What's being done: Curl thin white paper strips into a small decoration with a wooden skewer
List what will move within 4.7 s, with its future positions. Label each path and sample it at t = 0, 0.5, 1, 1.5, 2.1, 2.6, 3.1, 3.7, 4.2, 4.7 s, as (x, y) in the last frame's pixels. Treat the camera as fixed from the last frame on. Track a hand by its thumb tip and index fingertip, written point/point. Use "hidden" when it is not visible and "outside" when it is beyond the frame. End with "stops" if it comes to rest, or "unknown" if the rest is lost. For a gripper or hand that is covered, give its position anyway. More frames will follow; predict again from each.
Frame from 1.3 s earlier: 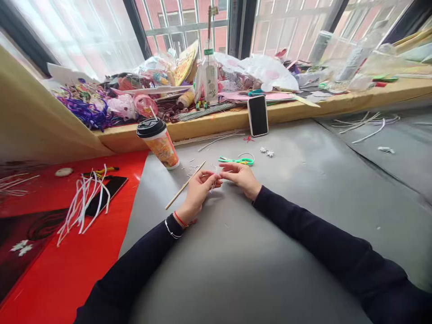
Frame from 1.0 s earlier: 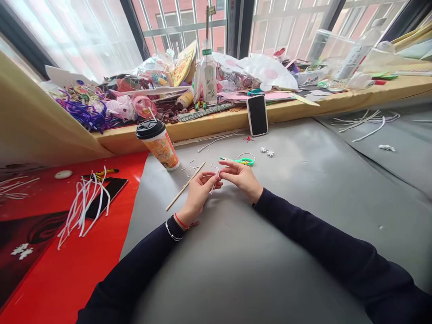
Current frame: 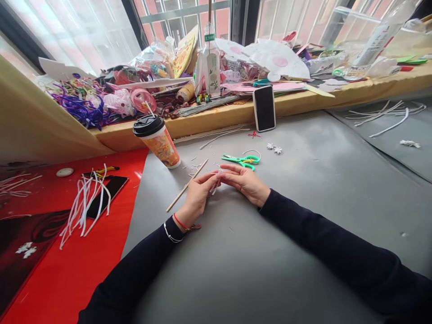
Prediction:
small white paper strip decoration: (219, 176) (217, 177) (216, 175) (216, 176) (215, 182) (217, 191) (217, 193) (216, 190) (214, 189) (212, 190)
left hand: (220, 176)/(222, 173) (217, 175)/(217, 172) (216, 175)/(216, 171) (216, 178)/(218, 173) (215, 180)/(218, 181) (218, 186)/(219, 191) (218, 190)/(217, 189) (215, 188)/(216, 185) (213, 186)/(216, 184) (212, 185)/(215, 189)
right hand: (224, 175)/(222, 167) (224, 180)/(222, 168) (219, 175)/(218, 168) (220, 174)/(218, 170) (216, 178)/(214, 178) (218, 184)/(214, 186) stops

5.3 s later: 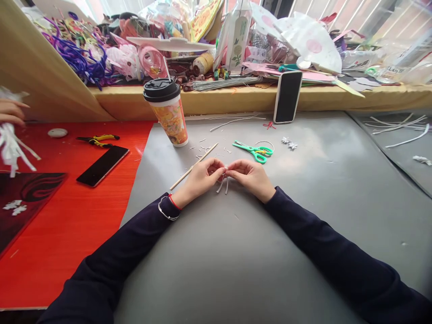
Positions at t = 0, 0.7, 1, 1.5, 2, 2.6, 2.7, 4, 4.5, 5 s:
left hand: (226, 169)/(225, 171) (225, 170)/(226, 169) (222, 171)/(225, 171) (231, 172)/(226, 167) (229, 173)/(225, 167) (226, 169)/(229, 170) (229, 171)/(229, 169) (227, 169)/(227, 168) (224, 170)/(226, 170) (228, 175)/(227, 179)

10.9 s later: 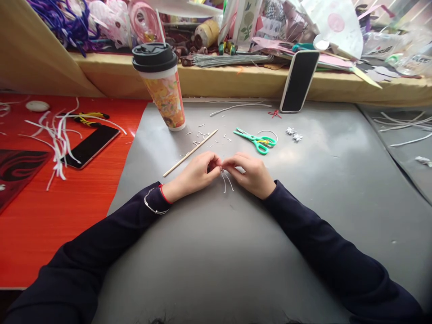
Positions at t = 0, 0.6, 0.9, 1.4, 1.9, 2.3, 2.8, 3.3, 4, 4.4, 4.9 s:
right hand: (228, 166)/(223, 169) (225, 163)/(224, 163) (226, 161)/(224, 159) (228, 158)/(226, 157) (224, 164)/(220, 162) (223, 164)/(221, 164) (225, 164)/(221, 160) (224, 162)/(223, 161) (221, 168)/(218, 163) (224, 163)/(222, 162) (229, 169)/(220, 170)

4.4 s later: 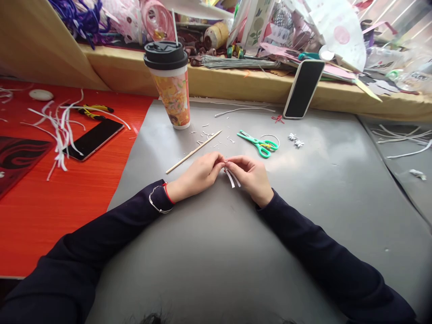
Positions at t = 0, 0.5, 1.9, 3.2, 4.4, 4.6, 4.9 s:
left hand: (224, 163)/(225, 167) (228, 166)/(224, 174) (232, 169)/(233, 166) (231, 175)/(231, 172) (224, 173)/(232, 169) (225, 173)/(231, 171) (220, 170)/(225, 170)
right hand: (228, 164)/(225, 162) (232, 169)/(224, 170) (235, 170)/(230, 166) (238, 175)/(233, 169) (234, 172)/(235, 168) stops

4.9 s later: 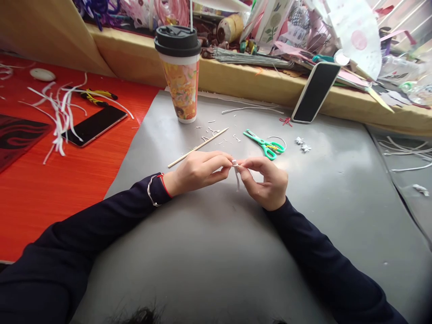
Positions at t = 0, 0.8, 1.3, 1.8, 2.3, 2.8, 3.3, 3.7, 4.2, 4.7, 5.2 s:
left hand: (226, 168)/(231, 169) (235, 157)/(234, 154) (239, 160)/(237, 165) (233, 152)/(235, 158) (231, 158)/(233, 167) (236, 160)/(234, 164) (235, 160)/(233, 164) (237, 158)/(233, 168) (238, 162)/(236, 167) (235, 156)/(229, 164) (231, 162)/(236, 153)
right hand: (241, 171)/(242, 167) (231, 167)/(224, 168) (238, 162)/(229, 175) (233, 166)/(229, 182) (235, 165)/(231, 184) (239, 164)/(235, 183) (236, 164)/(236, 184) (236, 165)/(233, 184) (237, 165)/(234, 185) (233, 165)/(227, 177) (236, 164)/(233, 180)

